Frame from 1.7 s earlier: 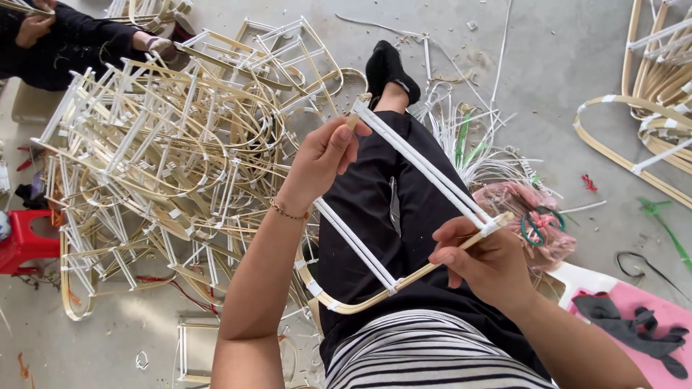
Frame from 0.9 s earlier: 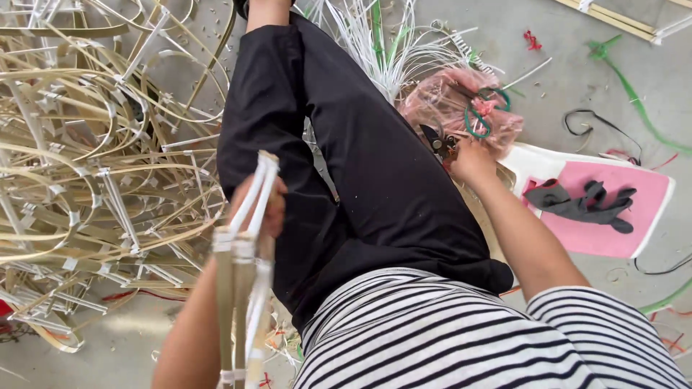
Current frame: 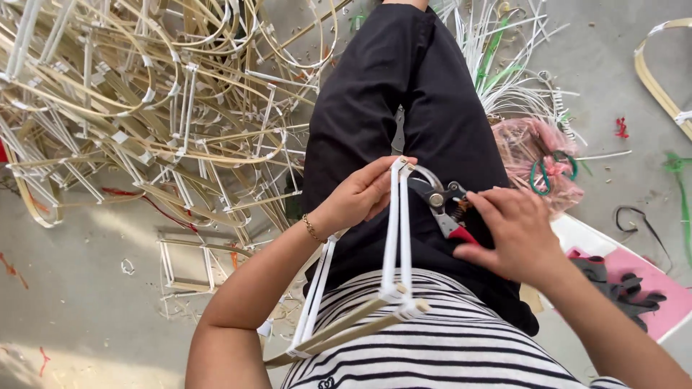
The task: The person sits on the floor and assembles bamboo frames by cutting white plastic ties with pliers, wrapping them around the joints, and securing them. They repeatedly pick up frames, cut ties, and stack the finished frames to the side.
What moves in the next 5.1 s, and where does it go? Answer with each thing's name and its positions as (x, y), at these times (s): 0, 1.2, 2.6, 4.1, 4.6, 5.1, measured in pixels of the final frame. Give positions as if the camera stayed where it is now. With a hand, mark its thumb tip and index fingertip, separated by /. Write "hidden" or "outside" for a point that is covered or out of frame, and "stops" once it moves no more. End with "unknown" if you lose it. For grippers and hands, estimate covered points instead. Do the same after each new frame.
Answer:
U-shaped bamboo frame with white crossbars: (346, 283) (351, 294) (393, 100) (59, 67) hidden hidden
red-handled cutting pliers: (447, 211) (448, 209) (506, 187) stops
U-shaped bamboo frame with white crossbars: (668, 81) (668, 81) (668, 81) (668, 81) (668, 81) outside
left hand: (391, 174)/(413, 160) (399, 193)/(411, 184) outside/(262, 14) (67, 64)/outside (356, 152)/(336, 118) (347, 139)/(332, 116)
right hand: (462, 244)/(469, 203) (458, 246)/(451, 182) (515, 152)/(505, 135) (466, 169)/(456, 153) (518, 146)/(506, 139) (663, 70)/outside

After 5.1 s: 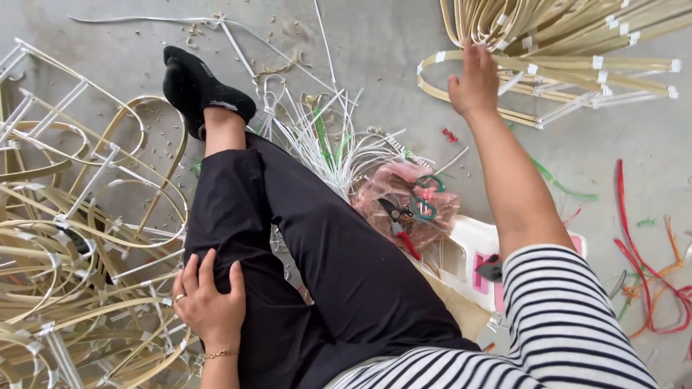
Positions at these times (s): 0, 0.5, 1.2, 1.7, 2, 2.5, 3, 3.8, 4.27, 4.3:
U-shaped bamboo frame with white crossbars: (508, 89) (452, 142) (440, 138) (440, 138) (440, 138) (440, 138) (440, 138) (440, 138) hidden hidden
bunch of nested bamboo frames: (584, 73) (584, 73) (573, 87) (573, 73) (579, 74) (483, 92) (459, 132) stops
small bunch of bamboo frames: hidden hidden hidden hidden (525, 9) (525, 9) (515, 4) (500, 25) (430, 42) (418, 43)
U-shaped bamboo frame with white crossbars: hidden hidden hidden hidden hidden hidden hidden (505, 5) (388, 25) (377, 38)
left hand: (235, 265)/(211, 253) (237, 260)/(213, 249) (235, 259)/(213, 247) (237, 261)/(214, 250) (237, 260)/(215, 247) stops
right hand: (450, 78)/(468, 43) (409, 154)/(414, 140) (563, 87)/(542, 93) (562, 47)/(544, 58) (558, 53)/(544, 65) (411, 113)/(411, 111) (511, 19)/outside (506, 90)/(509, 86) (358, 127)/(364, 106) (345, 145)/(348, 114)

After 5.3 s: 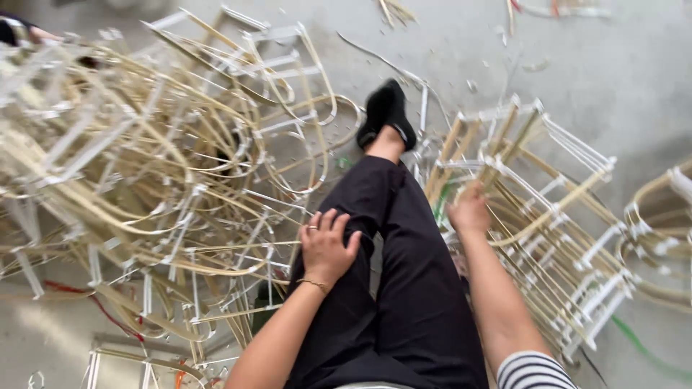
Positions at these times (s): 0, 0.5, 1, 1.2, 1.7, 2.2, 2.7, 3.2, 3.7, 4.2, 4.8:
U-shaped bamboo frame with white crossbars: (476, 173) (469, 174) (439, 182) (396, 227) (382, 247) (397, 237) (387, 246) (401, 237) (402, 233) (408, 225) (446, 211)
left hand: (357, 234)/(344, 215) (358, 228)/(345, 208) (359, 226)/(344, 203) (359, 227)/(346, 204) (366, 236)/(358, 213) (362, 239)/(354, 217) (361, 236)/(353, 213) stops
right hand: (451, 205)/(483, 181) (524, 191)/(516, 185) (511, 247)/(492, 279) (485, 288)/(472, 320) (465, 309)/(459, 334) (488, 295)/(477, 326) (479, 302)/(473, 332) (494, 285)/(478, 324) (493, 283)/(478, 320) (493, 277)/(480, 312) (522, 271)/(505, 303)

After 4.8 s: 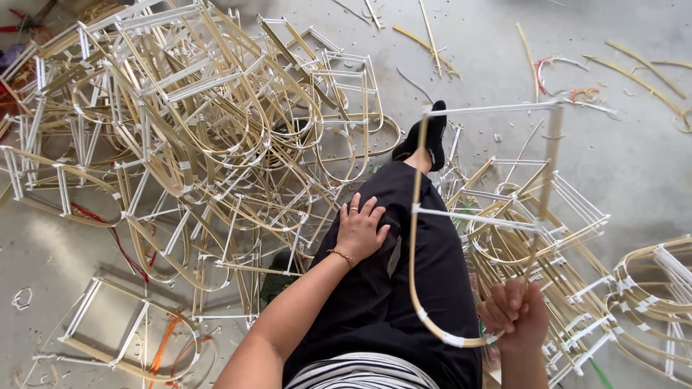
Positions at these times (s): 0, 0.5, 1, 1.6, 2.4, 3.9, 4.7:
U-shaped bamboo frame with white crossbars: (478, 219) (471, 217) (448, 227) (437, 222) (410, 264) (409, 255) (429, 262)
left hand: (387, 228)/(382, 209) (420, 228)/(411, 202) (405, 217)/(411, 219) (386, 225)/(391, 212) (393, 275)/(394, 260) (386, 304)/(378, 300) (364, 225)/(374, 257)
right hand: (538, 282)/(519, 306) (513, 293)/(489, 312) (474, 316)/(457, 330) (474, 275)/(470, 256) (423, 375)/(407, 356) (396, 312)/(405, 309) (541, 249)/(507, 232)

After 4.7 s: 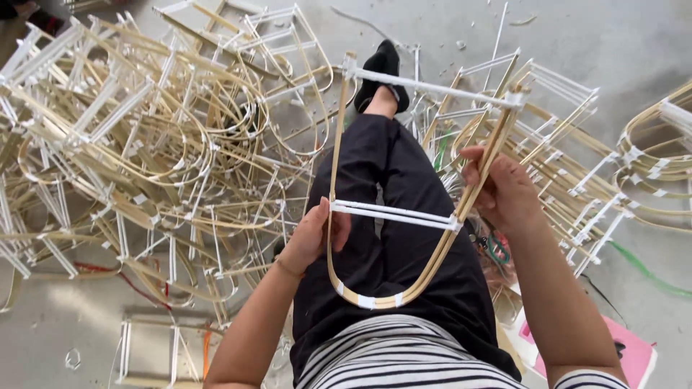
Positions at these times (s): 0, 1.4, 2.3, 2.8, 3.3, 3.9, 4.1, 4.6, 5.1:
dark grey work glove: (617, 349) (617, 349) (555, 339) (521, 283) (421, 217) (398, 231) (412, 192) (408, 191) (406, 217)
U-shaped bamboo frame with white crossbars: (398, 211) (381, 196) (375, 143) (463, 173) (446, 169) (387, 215) (390, 245) (385, 225) (375, 212)
left hand: (321, 198)/(345, 224) (319, 147)/(328, 125) (366, 243)/(380, 230) (395, 243)/(407, 223) (376, 264)/(388, 247) (370, 250)/(377, 247) (378, 246)/(388, 247) (354, 217)/(362, 224) (339, 228)/(332, 185)
right hand: (503, 159)/(467, 151) (440, 218)/(436, 188) (580, 305)/(584, 294) (537, 259)/(532, 247) (404, 200)/(418, 188) (387, 206)/(383, 207) (411, 180)/(423, 171) (420, 178)/(407, 176) (411, 203)/(404, 198)

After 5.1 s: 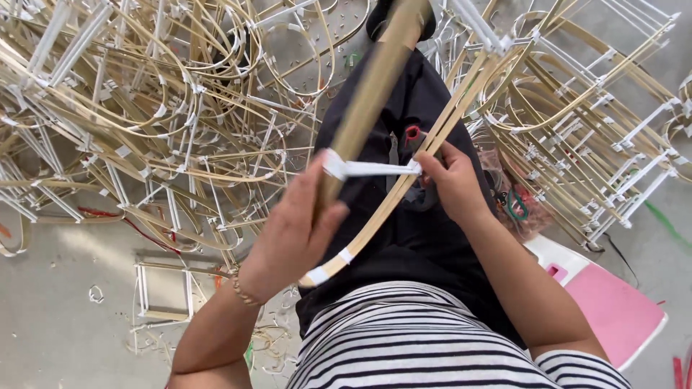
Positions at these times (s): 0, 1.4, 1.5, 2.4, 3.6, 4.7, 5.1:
dark grey work glove: (417, 168) (417, 155) (435, 151) (477, 93) (419, 160) (414, 166) (427, 173)
U-shaped bamboo frame with white crossbars: (378, 168) (416, 185) (421, 184) (483, 122) (516, 68) (525, 72) (507, 60)
left hand: (329, 193)/(319, 142) (401, 193)/(411, 206) (399, 191)/(408, 207) (395, 209)/(410, 200) (412, 206)/(422, 179) (414, 211)/(422, 177) (406, 203)/(407, 179)
right hand: (422, 154)/(416, 147) (414, 146)/(425, 137) (420, 136)/(433, 116) (489, 76)/(478, 88) (414, 154)/(441, 115) (424, 139)/(453, 98) (428, 169)/(439, 136)

